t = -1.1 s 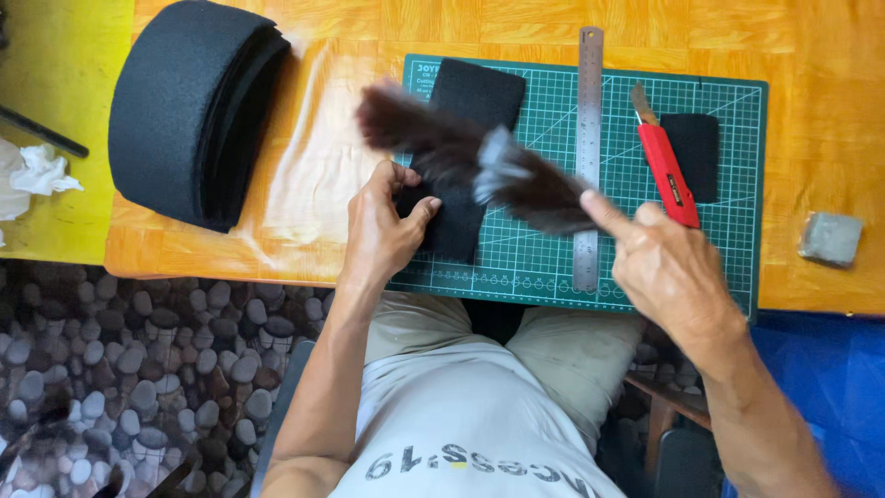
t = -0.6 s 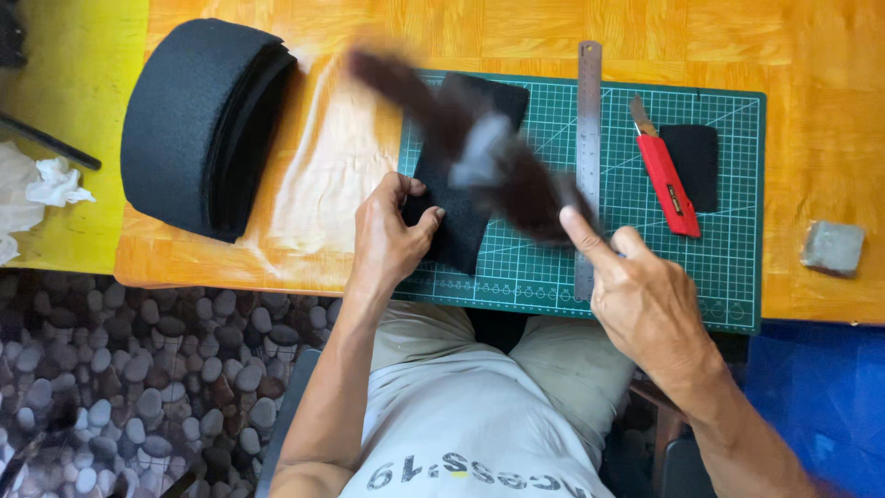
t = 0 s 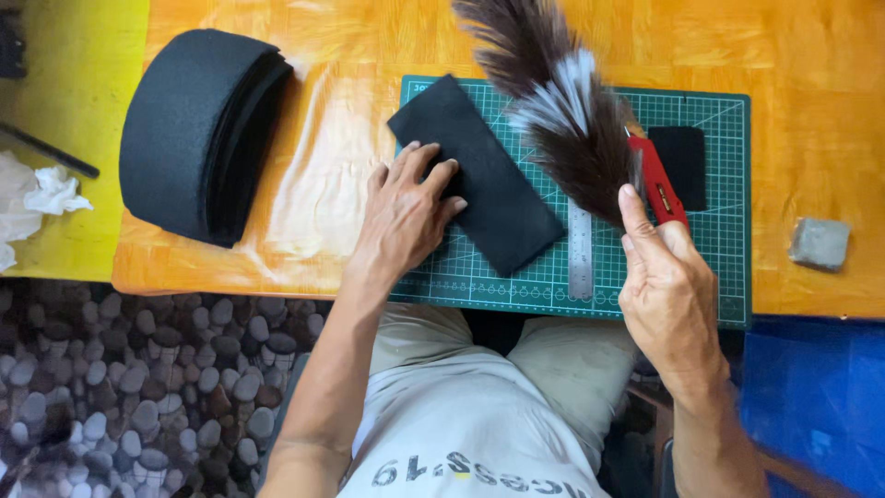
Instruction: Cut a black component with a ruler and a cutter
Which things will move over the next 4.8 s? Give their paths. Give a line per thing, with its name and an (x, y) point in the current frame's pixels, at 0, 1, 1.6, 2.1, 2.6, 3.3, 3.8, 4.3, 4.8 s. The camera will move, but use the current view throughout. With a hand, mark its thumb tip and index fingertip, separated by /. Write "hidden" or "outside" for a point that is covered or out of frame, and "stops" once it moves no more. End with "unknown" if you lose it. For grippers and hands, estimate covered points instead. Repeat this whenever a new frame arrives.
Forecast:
feather duster with blue handle: (567, 104) (482, 193) (671, 52) (586, 17) (562, 3) stops
long black felt piece: (480, 174) (455, 134) (451, 156) (461, 166) (454, 172) (459, 193) (400, 201) (295, 173) (176, 115)
small black felt scrap: (680, 166) (680, 166) (715, 134) (717, 118) (719, 105) stops
left hand: (457, 196)/(453, 166) (461, 235)/(450, 216) (465, 231)/(451, 199) (465, 242)/(452, 211) (455, 241)/(431, 225) (410, 211)/(414, 191) (335, 227)/(351, 201) (234, 225)/(217, 182) (122, 185)/(89, 173)
right hand: (630, 237)/(629, 189) (604, 263)/(567, 215) (740, 146)/(730, 104) (673, 57)/(651, 33) (480, 133)/(513, 96) (468, 144)/(462, 111) (428, 151)/(398, 112) (339, 89)/(342, 49) (195, 16)/outside

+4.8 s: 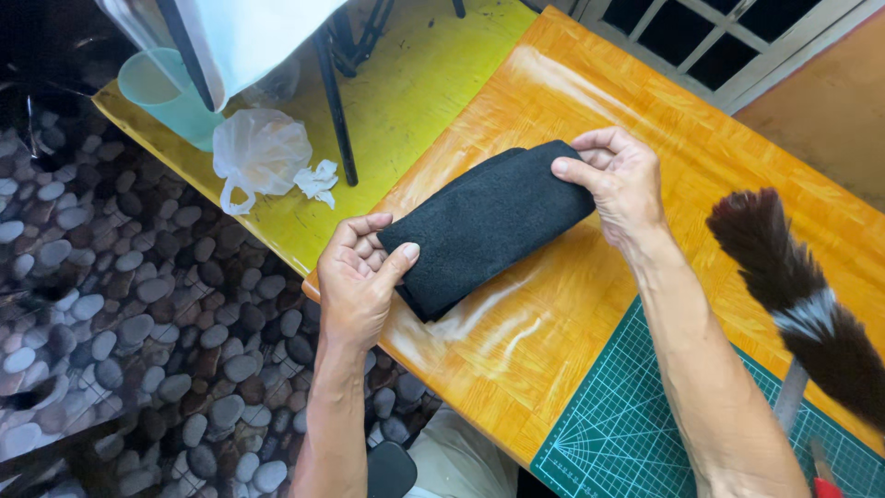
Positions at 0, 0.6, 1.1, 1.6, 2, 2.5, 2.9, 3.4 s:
long black felt piece: (487, 221) (469, 227) (470, 219) stops
red utility cutter: (824, 479) (824, 479) (824, 479) (814, 428) (832, 477) (864, 475) outside outside
left hand: (414, 250)/(390, 219) (412, 250)/(397, 229) (466, 285)/(432, 242) (725, 475)/(743, 460) (753, 489)/(763, 418) (726, 454)/(730, 387) (723, 450)/(721, 377) (713, 435)/(715, 369)
right hand: (553, 165)/(575, 146) (530, 165)/(531, 153) (590, 241)/(597, 213) (816, 488)/(848, 475) outside outside (810, 497)/(879, 483) (807, 490)/(875, 474)

